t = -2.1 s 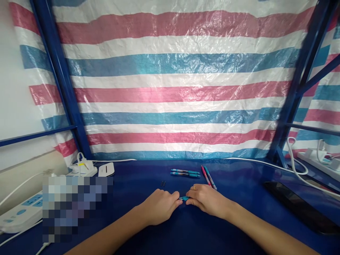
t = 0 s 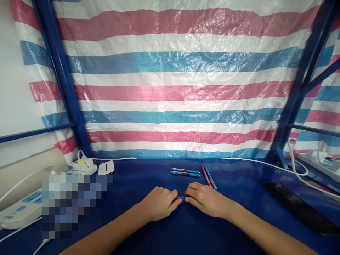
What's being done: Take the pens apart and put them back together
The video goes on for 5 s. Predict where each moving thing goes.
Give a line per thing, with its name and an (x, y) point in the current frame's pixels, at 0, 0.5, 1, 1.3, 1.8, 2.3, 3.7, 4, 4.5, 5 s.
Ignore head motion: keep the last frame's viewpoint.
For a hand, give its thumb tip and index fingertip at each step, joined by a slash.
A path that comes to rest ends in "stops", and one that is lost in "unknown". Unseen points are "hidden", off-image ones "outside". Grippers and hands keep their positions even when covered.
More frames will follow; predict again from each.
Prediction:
blue click pen: (182, 198) (182, 198) (181, 197) (182, 198) (184, 197) (182, 198) (182, 190) (181, 187) stops
left hand: (180, 200)/(172, 203) (180, 200)/(172, 204) (180, 200)/(172, 203) (179, 200)/(172, 203) (175, 200)/(173, 204) (180, 200)/(173, 205) (173, 194)/(172, 198) (174, 191)/(172, 196) (175, 193)/(172, 197) (176, 191)/(173, 195)
right hand: (186, 202)/(186, 200) (188, 204)/(186, 199) (186, 203)/(185, 199) (189, 203)/(185, 198) (195, 200)/(187, 198) (187, 201)/(186, 202) (194, 192)/(198, 197) (191, 194)/(193, 198) (190, 198)/(191, 199) (189, 200)/(187, 199)

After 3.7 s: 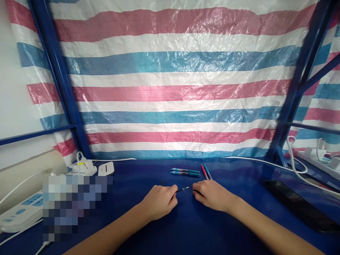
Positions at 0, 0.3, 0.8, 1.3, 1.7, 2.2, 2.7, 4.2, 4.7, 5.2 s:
blue click pen: (182, 190) (181, 187) (182, 188) (181, 187) (181, 191) (182, 196) (181, 187) (186, 195) (186, 197) (186, 198)
left hand: (173, 194)/(173, 199) (174, 192)/(172, 197) (175, 193)/(172, 197) (176, 191)/(173, 196) (177, 195)/(175, 197) (181, 201)/(177, 200) (174, 193)/(170, 196) (179, 200)/(174, 202) (178, 202)/(174, 204) (177, 202)/(173, 206)
right hand: (194, 192)/(198, 197) (191, 194)/(193, 198) (190, 198)/(191, 199) (189, 200)/(187, 200) (191, 199)/(185, 199) (186, 199)/(182, 200) (187, 199)/(184, 198) (193, 196)/(193, 198) (194, 199)/(196, 201) (196, 199)/(197, 202)

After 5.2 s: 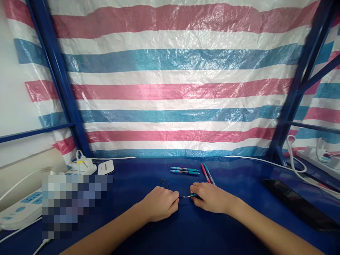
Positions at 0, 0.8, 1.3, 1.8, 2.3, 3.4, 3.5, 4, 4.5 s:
left hand: (177, 200)/(172, 205) (175, 197)/(174, 201) (180, 197)/(180, 197) (178, 198)/(177, 199) (180, 196)/(178, 196) (178, 196)/(175, 199) (178, 197)/(175, 201) (181, 204)/(176, 205) (181, 201)/(175, 204)
right hand: (195, 198)/(196, 200) (194, 198)/(183, 192) (194, 198)/(186, 192) (191, 198)/(186, 196) (191, 195)/(185, 194) (189, 192)/(191, 199) (188, 193)/(192, 201) (188, 200)/(196, 204) (189, 201)/(191, 201)

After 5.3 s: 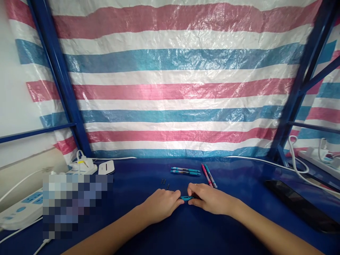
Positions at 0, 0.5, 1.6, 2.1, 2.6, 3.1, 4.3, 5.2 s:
blue click pen: (185, 198) (184, 198) (185, 196) (185, 197) (184, 197) (184, 195) (187, 182) (202, 171)
left hand: (182, 202)/(175, 204) (182, 201)/(176, 203) (181, 201)/(175, 203) (182, 201)/(175, 203) (181, 203)/(175, 205) (182, 199)/(175, 202) (186, 199)/(180, 208) (186, 209)/(184, 212)
right hand: (190, 203)/(190, 200) (189, 199)/(191, 202) (190, 199)/(194, 200) (190, 199)/(194, 202) (189, 198)/(194, 202) (187, 191)/(199, 204) (187, 182)/(193, 191) (200, 162)/(203, 172)

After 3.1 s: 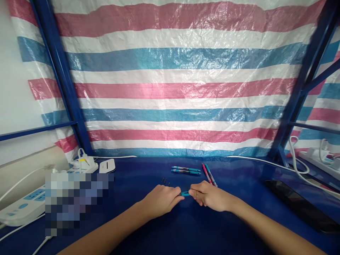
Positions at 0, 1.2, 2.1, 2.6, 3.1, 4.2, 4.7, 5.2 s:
blue click pen: (185, 194) (189, 179) (202, 170) (207, 179) (205, 180) (200, 168) stops
left hand: (182, 198)/(175, 201) (186, 197)/(180, 206) (186, 207)/(184, 211) (181, 209)/(179, 209) (181, 208)/(180, 209) (186, 206)/(187, 209) unknown
right hand: (188, 190)/(199, 203) (188, 181)/(193, 190) (201, 162)/(203, 172) (205, 170)/(208, 175) (205, 172)/(206, 172) (197, 183)/(194, 180) (194, 183)/(191, 182) (193, 183)/(189, 180)

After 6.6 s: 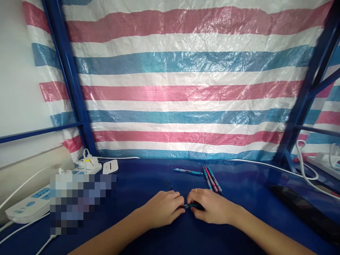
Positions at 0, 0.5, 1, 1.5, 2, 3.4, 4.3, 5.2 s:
blue click pen: (189, 205) (187, 200) stops
left hand: (182, 211)/(179, 210) (180, 203)/(177, 207) (180, 199)/(177, 206) (181, 201)/(176, 206) (183, 203)/(176, 206) (181, 205)/(177, 208) (181, 203)/(176, 207) (178, 202)/(182, 204)
right hand: (194, 210)/(190, 208) (189, 204)/(196, 208) (188, 202)/(192, 204) (192, 203)/(190, 202) (191, 207)/(188, 201) (189, 205)/(193, 205) (189, 205)/(190, 203) (194, 203)/(189, 201)

